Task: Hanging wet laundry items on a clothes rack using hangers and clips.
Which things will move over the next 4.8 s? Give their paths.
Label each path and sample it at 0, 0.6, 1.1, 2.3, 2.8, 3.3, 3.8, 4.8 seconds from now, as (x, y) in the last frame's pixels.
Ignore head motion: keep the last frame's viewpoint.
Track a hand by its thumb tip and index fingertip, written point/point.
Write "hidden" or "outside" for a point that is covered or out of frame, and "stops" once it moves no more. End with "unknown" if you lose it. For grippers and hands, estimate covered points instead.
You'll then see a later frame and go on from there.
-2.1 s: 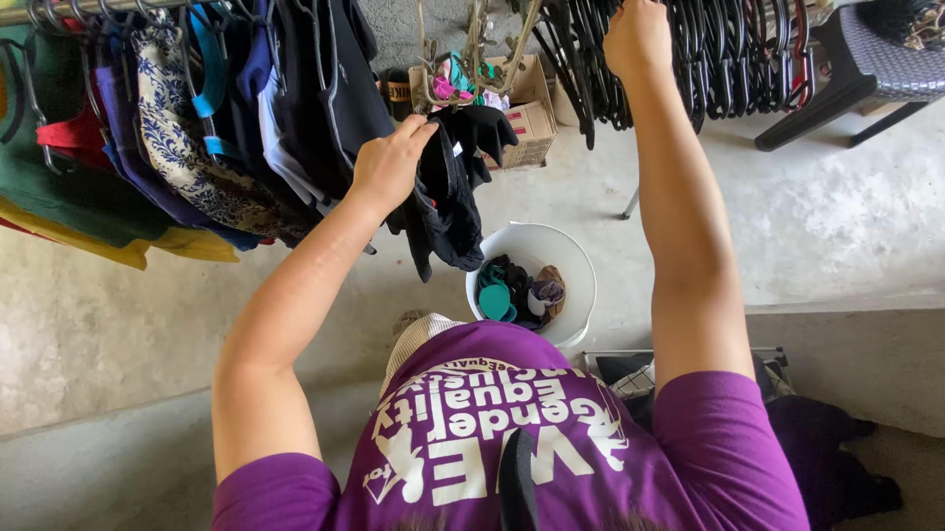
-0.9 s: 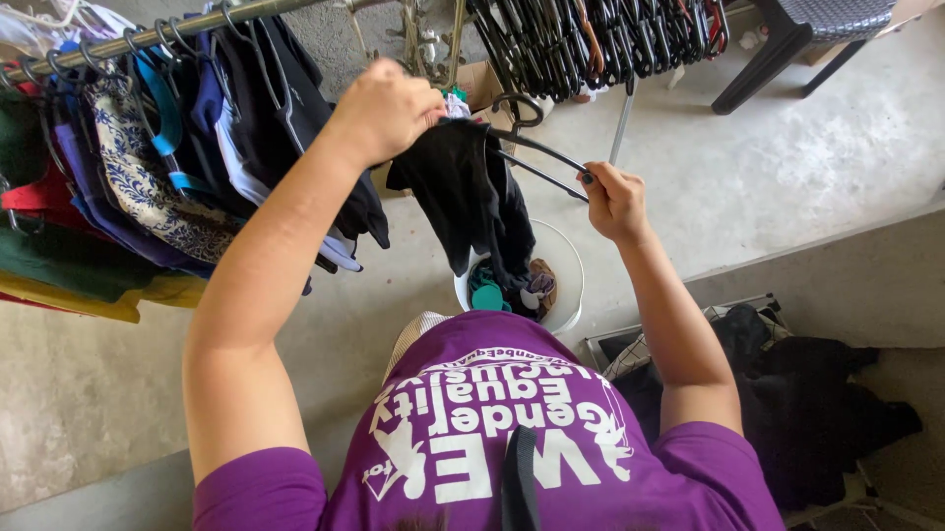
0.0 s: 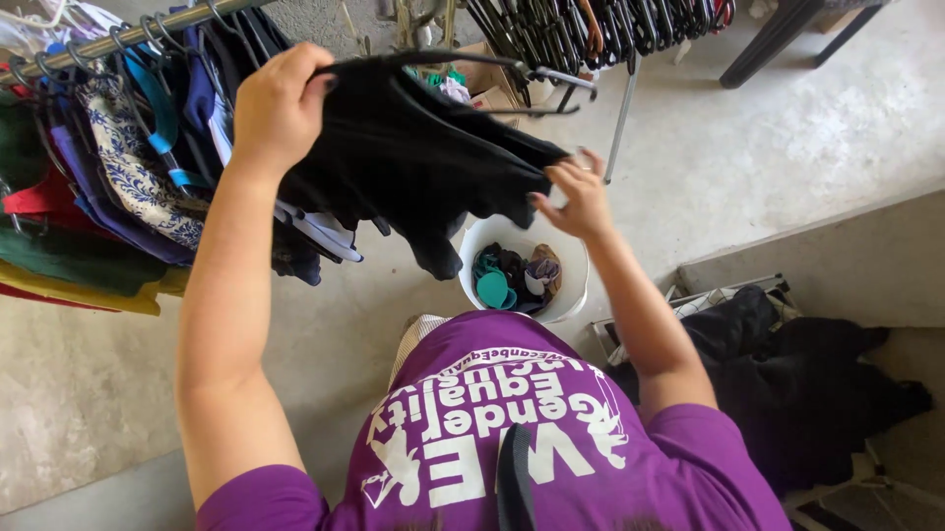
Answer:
black shirt: (413, 162) (485, 166) (461, 166) (357, 121) stops
black plastic hanger: (495, 66) (459, 40) (463, 56) (346, 47) hidden hidden hidden hidden
left hand: (338, 68)/(331, 63) (330, 70)/(330, 69) (305, 117)/(280, 120) (358, 213)/(326, 197) (406, 276)/(409, 274) (491, 324)/(494, 324) (513, 278)/(518, 270) (537, 241)/(551, 262)
right hand: (532, 197)/(544, 179) (564, 91)/(570, 61) (581, 121)/(599, 126) (369, 107)/(378, 102) (433, 167)/(429, 149) (555, 308)/(554, 310) (522, 287)/(527, 274) (506, 336)/(505, 313)

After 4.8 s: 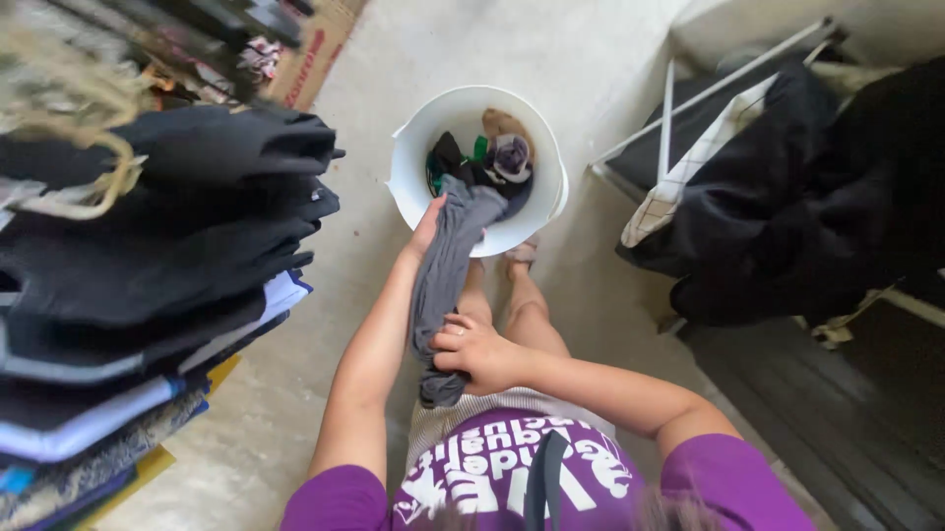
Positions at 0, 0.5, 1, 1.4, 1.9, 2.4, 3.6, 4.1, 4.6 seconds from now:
dark gray garment: (447, 280) (391, 263) (272, 412) (257, 351) (247, 357) (279, 287) (257, 242) (370, 288) (368, 306)
left hand: (445, 194)/(477, 208) (337, 270)/(286, 232) (214, 423)/(136, 401) (211, 358)/(186, 349) (58, 410)/(53, 393) (48, 314)/(28, 300) (132, 300)/(89, 292) (212, 337)/(172, 296) (166, 405)/(119, 388)
right hand: (463, 383)/(446, 364) (482, 325)/(455, 319) (72, 435)/(73, 420) (222, 413)/(232, 379) (256, 272)/(288, 258) (176, 233)/(191, 221) (132, 48)/(126, 41) (431, 164)/(411, 153) (472, 68)/(462, 65)

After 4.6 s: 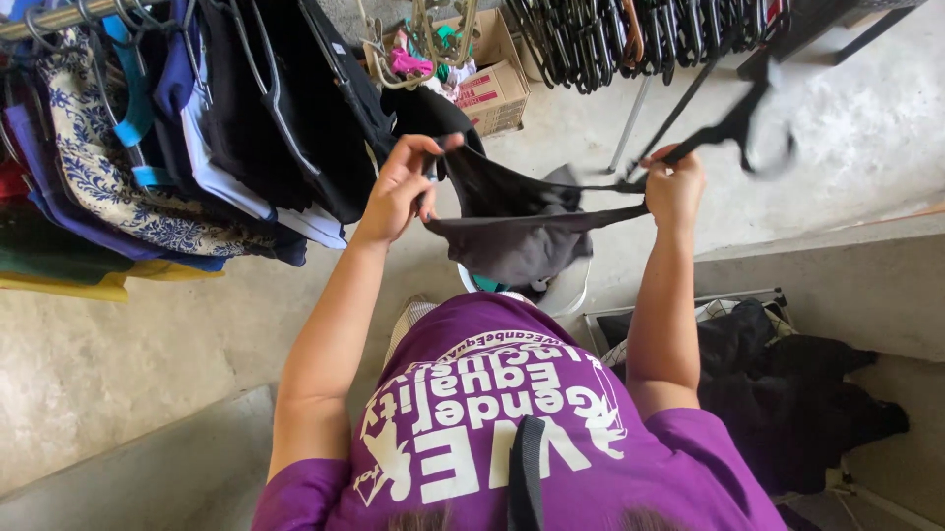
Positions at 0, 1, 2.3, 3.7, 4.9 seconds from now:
dark gray garment: (517, 233) (440, 215) (388, 184) (301, 84) (301, 84)
black plastic hanger: (731, 118) (472, 223) (422, 129) hidden hidden
left hand: (425, 183)/(434, 153) (363, 155)/(371, 134) (280, 123)/(250, 102) (391, 245)/(389, 221) (470, 293)/(475, 285)
right hand: (657, 157)/(656, 151) (565, 240)/(565, 241) (464, 211)/(479, 210) (533, 271)/(540, 267) (499, 298)/(509, 291)

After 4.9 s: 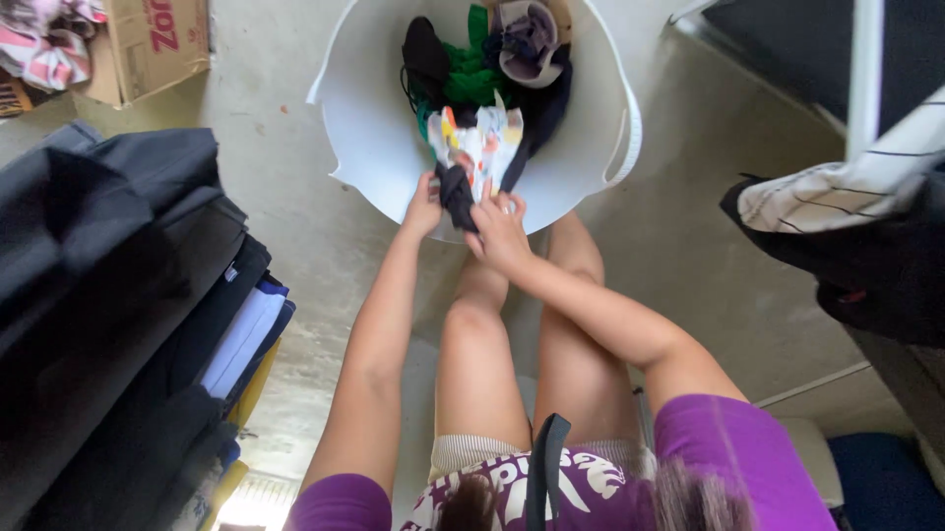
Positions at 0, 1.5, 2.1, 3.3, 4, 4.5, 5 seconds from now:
dark brown underwear: (456, 196) (139, 479) (114, 506) (248, 368) (180, 496) outside outside
white cloth with colorful print: (480, 143) hidden outside stops
left hand: (444, 195)/(440, 170) outside outside outside outside outside unknown
right hand: (469, 236)/(473, 215) outside outside unknown

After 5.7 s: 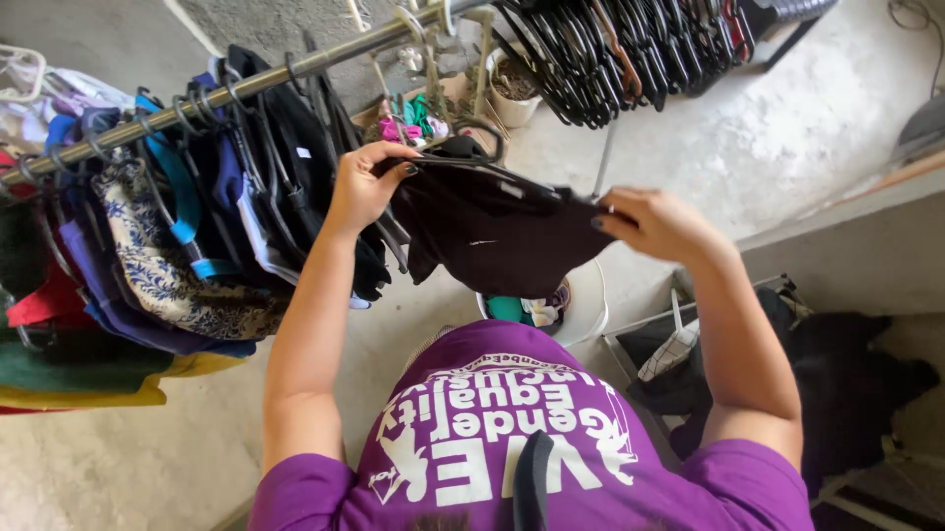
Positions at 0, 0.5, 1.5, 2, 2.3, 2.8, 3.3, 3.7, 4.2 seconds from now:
dark brown underwear: (495, 233) (458, 211) (194, 279) stops
black plastic hanger: (487, 165) (457, 163) hidden hidden hidden hidden hidden hidden hidden
beige underwear: (558, 274) (558, 274) (558, 274) (558, 274) (558, 274) (562, 280) (566, 285) (558, 302) (601, 249)
white cloth with colorful print: (540, 310) (540, 310) (540, 310) (540, 310) (540, 310) (511, 302) (479, 319) (497, 331) (533, 285)
lavender bra: (556, 291) (556, 291) (556, 291) (556, 291) (556, 291) (541, 303) (485, 287) (501, 292) hidden
left hand: (415, 167)/(415, 157) (347, 156)/(315, 128) (321, 187)/(302, 173) (480, 293)/(478, 275) (514, 321)/(518, 310) (509, 304)/(499, 302) (478, 299)/(472, 295) (488, 306)/(484, 310) (534, 255)/(548, 264)
right hand: (604, 219)/(602, 199) (508, 218)/(518, 221) (415, 231)/(413, 209) (588, 307)/(587, 309) (558, 322)/(561, 322) (524, 318)/(533, 312) (546, 296)/(548, 293) (551, 312)/(552, 314) (581, 284)/(587, 272)

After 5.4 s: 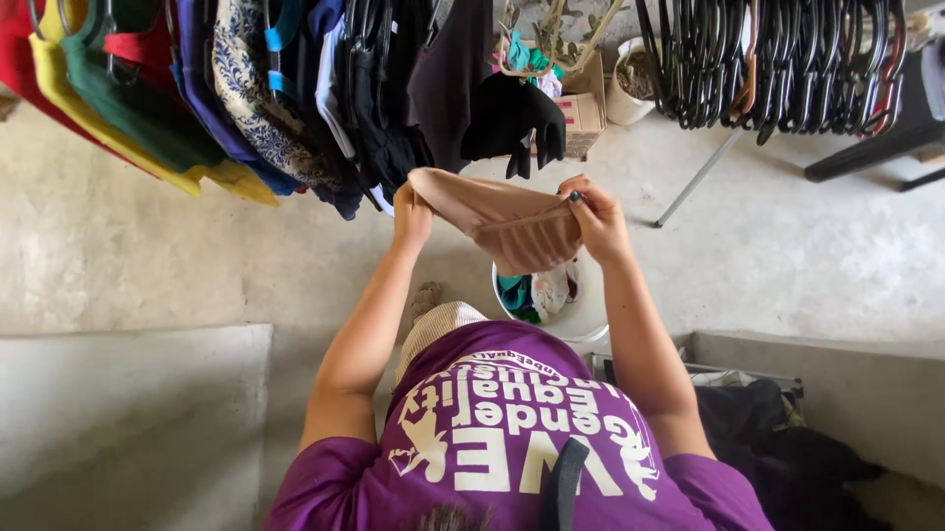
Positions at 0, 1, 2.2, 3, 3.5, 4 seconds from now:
beige underwear: (509, 224) (475, 181) (481, 134) (479, 70) (478, 28) (484, 3)
white plastic clip hanger: hidden hidden outside (524, 43) (526, 53) (539, 39)
left hand: (423, 177)/(439, 185) (448, 115)/(467, 114) (486, 53)/(475, 39) (524, 20)/(517, 5) (505, 12)/(505, 2) outside
right hand: (573, 197)/(565, 197) (537, 190)/(542, 178) outside outside outside outside

